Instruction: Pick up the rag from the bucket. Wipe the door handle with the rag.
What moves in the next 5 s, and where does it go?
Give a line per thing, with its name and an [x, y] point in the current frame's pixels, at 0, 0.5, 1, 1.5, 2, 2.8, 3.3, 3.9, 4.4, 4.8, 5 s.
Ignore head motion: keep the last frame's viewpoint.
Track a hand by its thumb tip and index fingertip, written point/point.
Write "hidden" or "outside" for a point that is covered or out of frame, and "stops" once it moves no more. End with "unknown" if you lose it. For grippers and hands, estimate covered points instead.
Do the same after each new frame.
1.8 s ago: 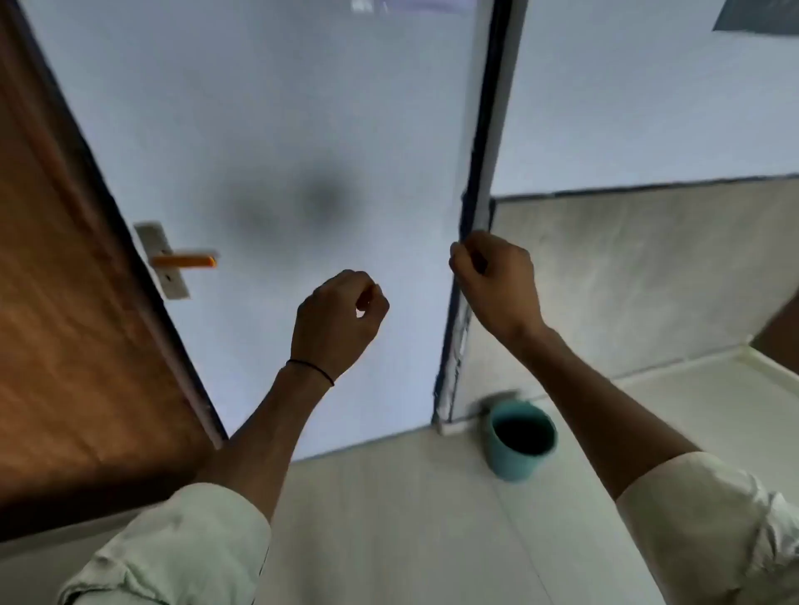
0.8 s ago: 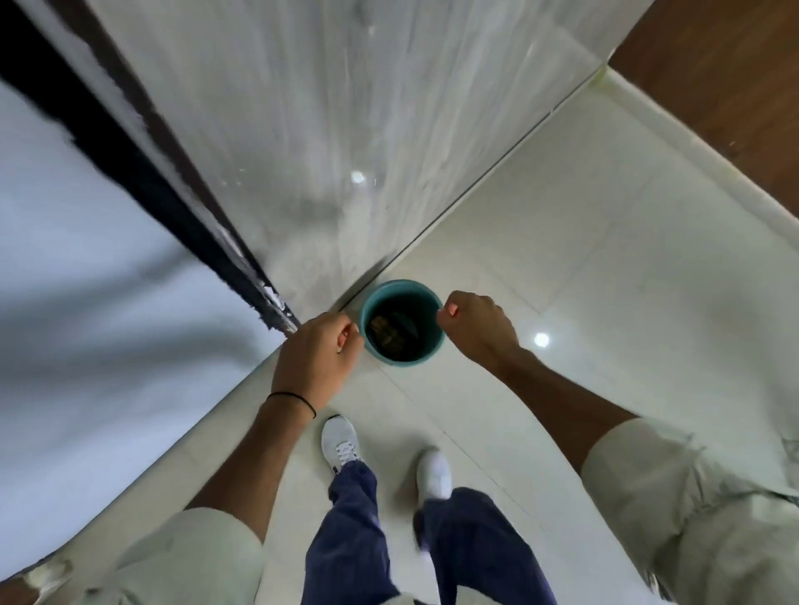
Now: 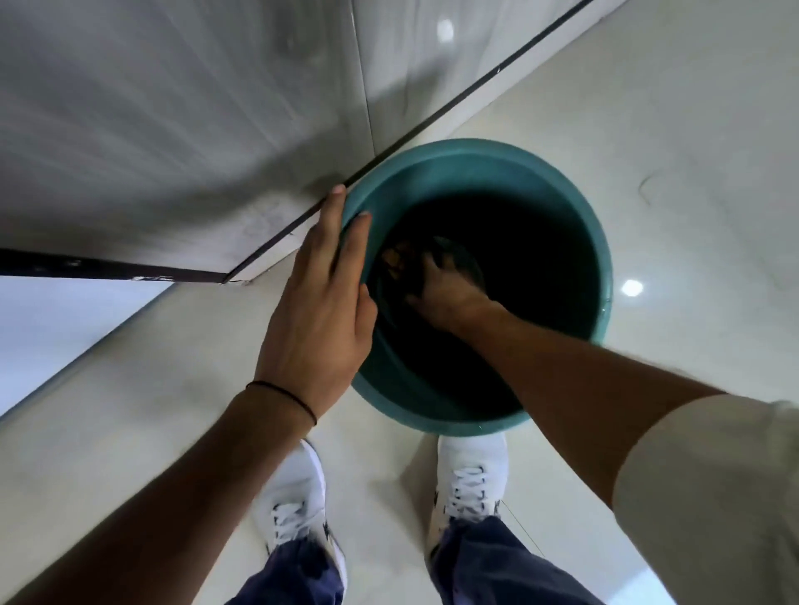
dark plaid rag: [402, 268] [397, 268] [447, 334] hidden hidden hidden hidden hidden hidden hidden hidden
left hand: [356, 287]/[360, 214] [345, 287]/[356, 217] [329, 325]/[332, 266] unknown
right hand: [406, 298]/[422, 250] [411, 274]/[400, 242] [452, 328]/[428, 271] unknown

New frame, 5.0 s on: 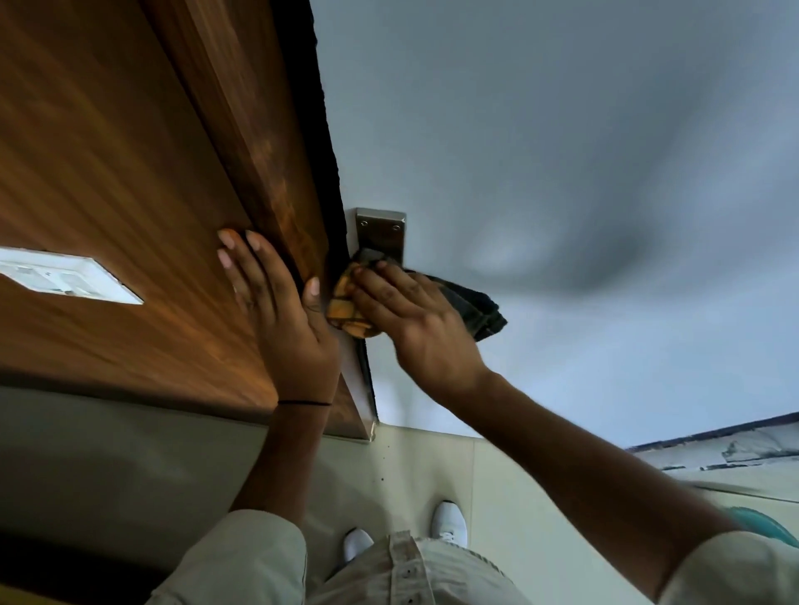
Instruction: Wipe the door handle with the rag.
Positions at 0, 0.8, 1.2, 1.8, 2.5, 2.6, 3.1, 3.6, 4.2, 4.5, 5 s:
dark plaid rag: [406, 299] [416, 311] [465, 349] [422, 364] [404, 365] [392, 359] [456, 352] [434, 316] [400, 312] [458, 290] [449, 328]
right hand: [393, 311]/[359, 286] [436, 342]/[406, 286] [487, 325]/[468, 318] [455, 324]/[428, 313] [428, 328]/[399, 309] [416, 322]/[386, 305] [472, 328]/[448, 312] [454, 363]/[429, 287] [444, 338]/[390, 279] [383, 312]/[361, 301] [478, 313]/[413, 286]

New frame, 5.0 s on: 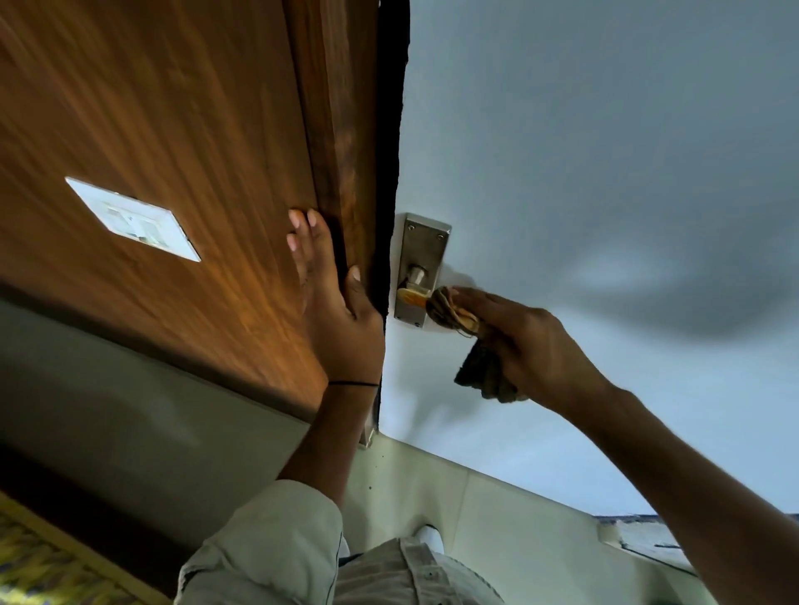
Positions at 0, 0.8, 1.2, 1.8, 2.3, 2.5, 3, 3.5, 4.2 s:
dark plaid rag: [472, 337] [448, 310] [459, 326] [456, 314] [405, 276] [402, 274] [460, 313] [440, 304] [450, 307]
left hand: [351, 264]/[312, 223] [417, 312]/[433, 303] [437, 316]/[431, 318] [437, 307]/[441, 307] [431, 279]/[386, 275] [413, 281]/[390, 292] [404, 294]/[433, 273] [441, 297]/[404, 297] [411, 268]/[395, 269]
right hand: [503, 329]/[446, 291] [445, 336]/[450, 291] [489, 314]/[474, 300] [488, 315]/[472, 305] [556, 293]/[541, 276] [547, 294]/[525, 280] [547, 291]/[535, 276] [547, 296]/[539, 280] [536, 297]/[524, 282]

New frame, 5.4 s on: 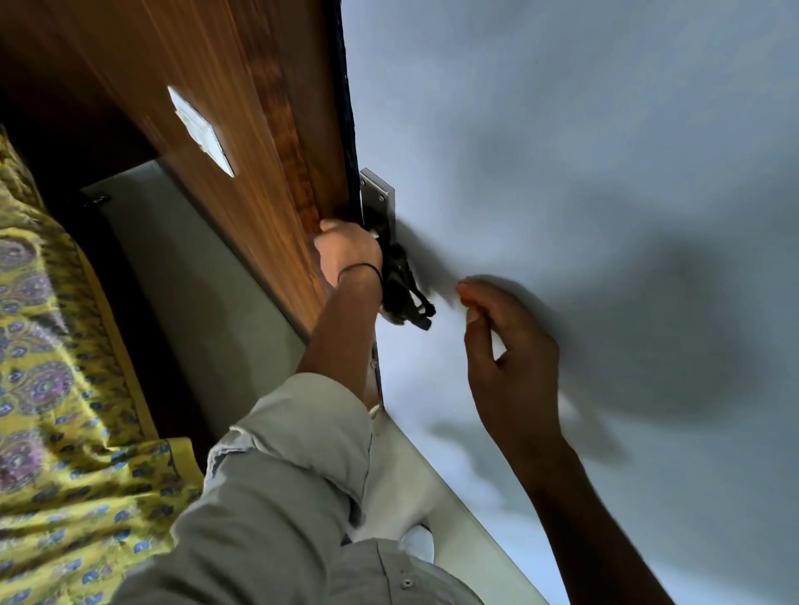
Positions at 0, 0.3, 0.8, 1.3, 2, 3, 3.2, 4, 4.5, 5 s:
dark plaid rag: [399, 284] [353, 240] [342, 233] [358, 246] [350, 218] [353, 227] [371, 245] [371, 252] [391, 275] [382, 295]
left hand: [336, 237]/[330, 241] [351, 234]/[331, 224] [375, 244]/[322, 231] [399, 265]/[344, 246] [372, 239]/[334, 203] [383, 248]/[340, 219] [406, 274]/[366, 238] [360, 234]/[352, 212] [354, 233]/[345, 240] [339, 223]/[347, 229]
right hand: [482, 311]/[466, 288] [460, 303]/[445, 281] [468, 302]/[452, 278] [465, 296]/[447, 276] [444, 320]/[425, 298] [498, 318]/[456, 258] [487, 316]/[455, 251] [489, 322]/[466, 250] stops

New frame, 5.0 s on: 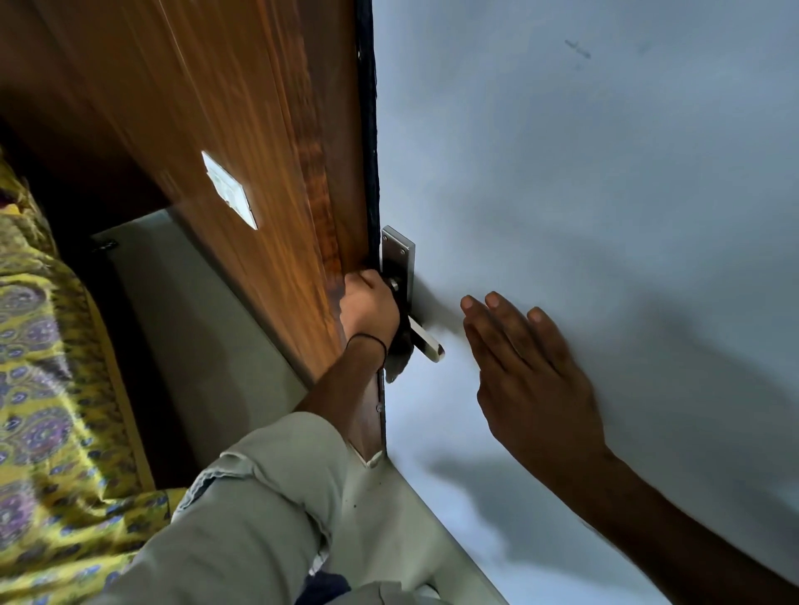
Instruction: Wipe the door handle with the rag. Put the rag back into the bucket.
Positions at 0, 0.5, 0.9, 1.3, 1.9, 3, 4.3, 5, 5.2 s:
dark plaid rag: [399, 339] [448, 359] [423, 337] [425, 340] [360, 333] [331, 382] hidden hidden hidden
left hand: [360, 273]/[366, 278] [396, 321]/[431, 326] [382, 305]/[414, 293] [359, 328]/[364, 328] [307, 294]/[330, 307] [329, 324]/[370, 343] unknown
right hand: [501, 362]/[485, 302] [498, 366]/[485, 312] [518, 369]/[486, 313] [518, 373]/[482, 314] [497, 370]/[467, 330] [411, 431]/[416, 413] unknown

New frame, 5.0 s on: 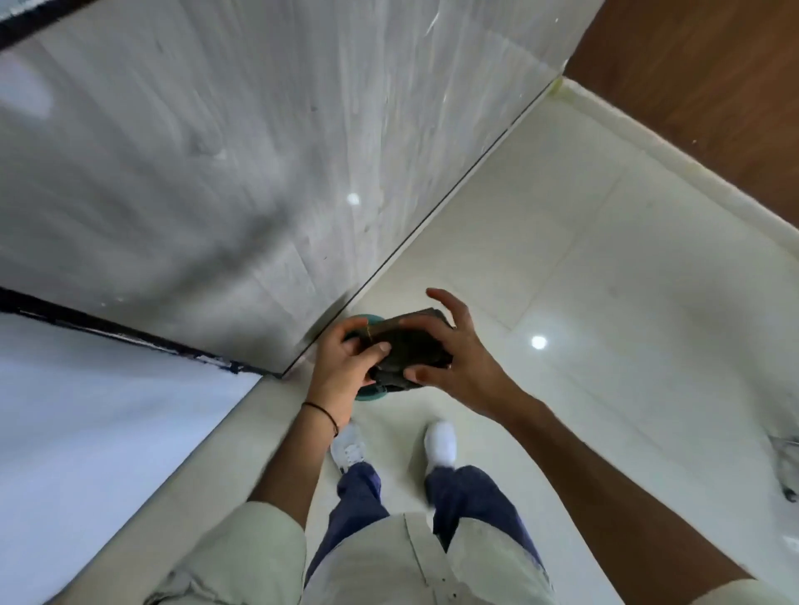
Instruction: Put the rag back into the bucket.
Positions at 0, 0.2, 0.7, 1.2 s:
dark plaid rag: [402, 349] [399, 338] [383, 344] [356, 358]
left hand: [388, 349]/[379, 325] [386, 328]/[370, 314] [352, 342]/[353, 345] [346, 381]/[332, 369]
right hand: [408, 370]/[404, 322] [412, 373]/[392, 327] [398, 344]/[390, 341] [363, 349]/[356, 349]

